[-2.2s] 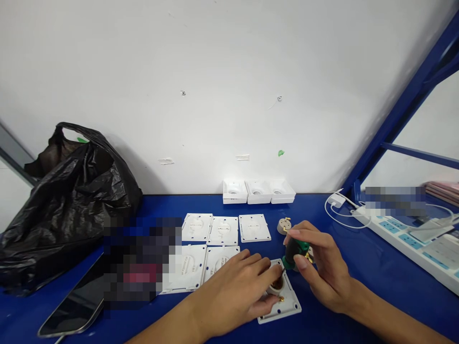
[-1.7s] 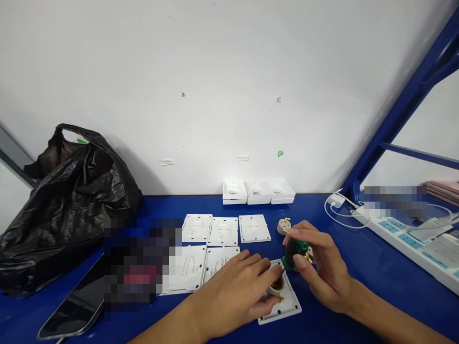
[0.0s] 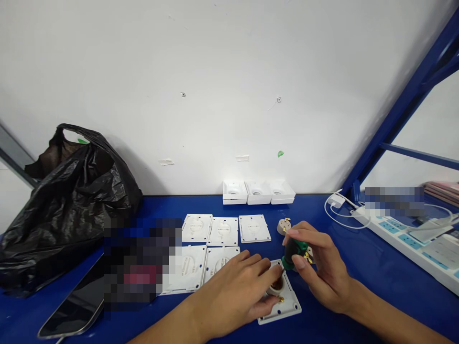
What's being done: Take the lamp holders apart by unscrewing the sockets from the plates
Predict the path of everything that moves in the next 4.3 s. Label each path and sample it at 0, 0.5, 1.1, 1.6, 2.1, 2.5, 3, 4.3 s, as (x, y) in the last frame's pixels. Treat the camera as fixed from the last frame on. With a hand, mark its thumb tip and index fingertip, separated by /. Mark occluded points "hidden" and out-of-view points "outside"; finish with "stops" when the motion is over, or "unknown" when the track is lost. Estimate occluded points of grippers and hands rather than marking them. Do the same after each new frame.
right hand: (293, 260)/(289, 236) (297, 261)/(290, 238) (297, 260)/(284, 236) (293, 252)/(296, 234) (294, 250)/(294, 231) (290, 259)/(291, 243) (292, 259)/(289, 235) (306, 263)/(289, 236)

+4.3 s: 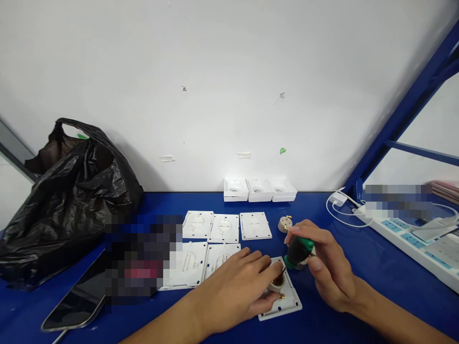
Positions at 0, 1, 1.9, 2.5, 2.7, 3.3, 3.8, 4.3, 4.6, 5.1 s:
right hand: (309, 261)/(292, 234) (297, 254)/(288, 237) (305, 252)/(290, 233) (304, 253)/(290, 234) (299, 253)/(290, 233) (298, 254)/(292, 234) (300, 262)/(293, 238) (302, 267)/(298, 238) (299, 263)/(300, 239) (295, 267)/(294, 237)

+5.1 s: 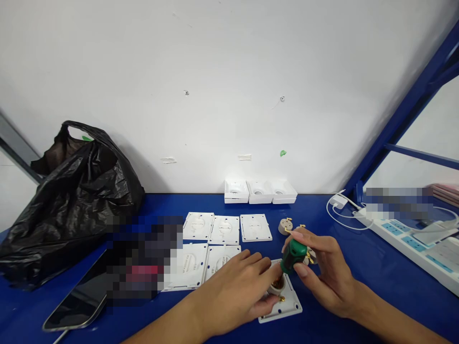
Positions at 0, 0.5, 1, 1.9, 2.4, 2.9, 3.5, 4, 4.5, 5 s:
green and black screwdriver: (291, 256) (290, 256) (288, 256) (284, 257) (283, 257) (282, 257) stops
left hand: (276, 304)/(273, 290) (276, 304)/(275, 286) stops
right hand: (295, 269)/(294, 239) (294, 268)/(291, 238) (292, 269)/(287, 236) (290, 266)/(283, 232) (289, 266)/(282, 231) (286, 268)/(281, 230) (287, 268)/(277, 233) (288, 268)/(276, 234) (288, 269)/(274, 234) (285, 268)/(271, 236)

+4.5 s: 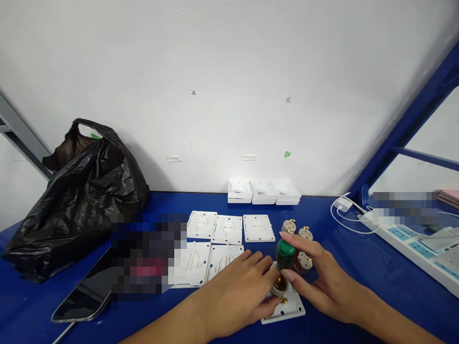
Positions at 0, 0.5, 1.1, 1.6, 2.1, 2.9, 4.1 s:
left hand: (282, 301)/(282, 285) (281, 302)/(281, 286) (282, 303)/(280, 289) (282, 304)/(277, 292) stops
right hand: (292, 270)/(279, 235) (289, 269)/(276, 237) (289, 271)/(274, 238) (287, 272)/(273, 237) (286, 273)/(272, 238) stops

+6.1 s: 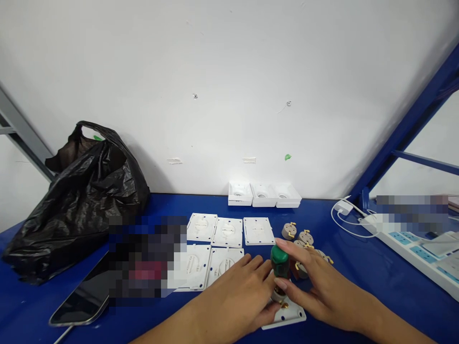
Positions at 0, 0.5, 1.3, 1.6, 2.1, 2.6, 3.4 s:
green and black screwdriver: (280, 263) (280, 262) (281, 263) (283, 262) (301, 257) stops
left hand: (282, 308)/(284, 292) (284, 311)/(281, 294) (283, 310)/(281, 295) (282, 310)/(277, 297) (282, 310)/(282, 282) (282, 309)/(279, 289) (281, 308)/(281, 286)
right hand: (286, 278)/(271, 241) (287, 278)/(272, 238) (287, 276)/(271, 241) (288, 277)/(275, 244) (295, 266)/(305, 238) (295, 268)/(305, 241) (296, 264)/(307, 240)

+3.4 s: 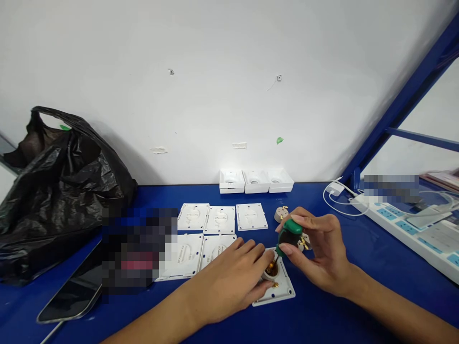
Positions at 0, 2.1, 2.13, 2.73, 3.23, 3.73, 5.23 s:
green and black screwdriver: (288, 239) (303, 259) (304, 259) (309, 260) (298, 264) (290, 242) (283, 249)
left hand: (272, 287)/(272, 267) (277, 297)/(273, 286) (277, 297)/(273, 286) (276, 294)/(272, 284) (278, 294)/(278, 279) (274, 292)/(269, 281) (274, 294)/(275, 279)
right hand: (284, 247)/(294, 224) (297, 267)/(310, 236) (298, 268)/(311, 238) (301, 267)/(316, 244) (303, 279)/(312, 238) (279, 252)/(291, 222) (289, 261)/(282, 236)

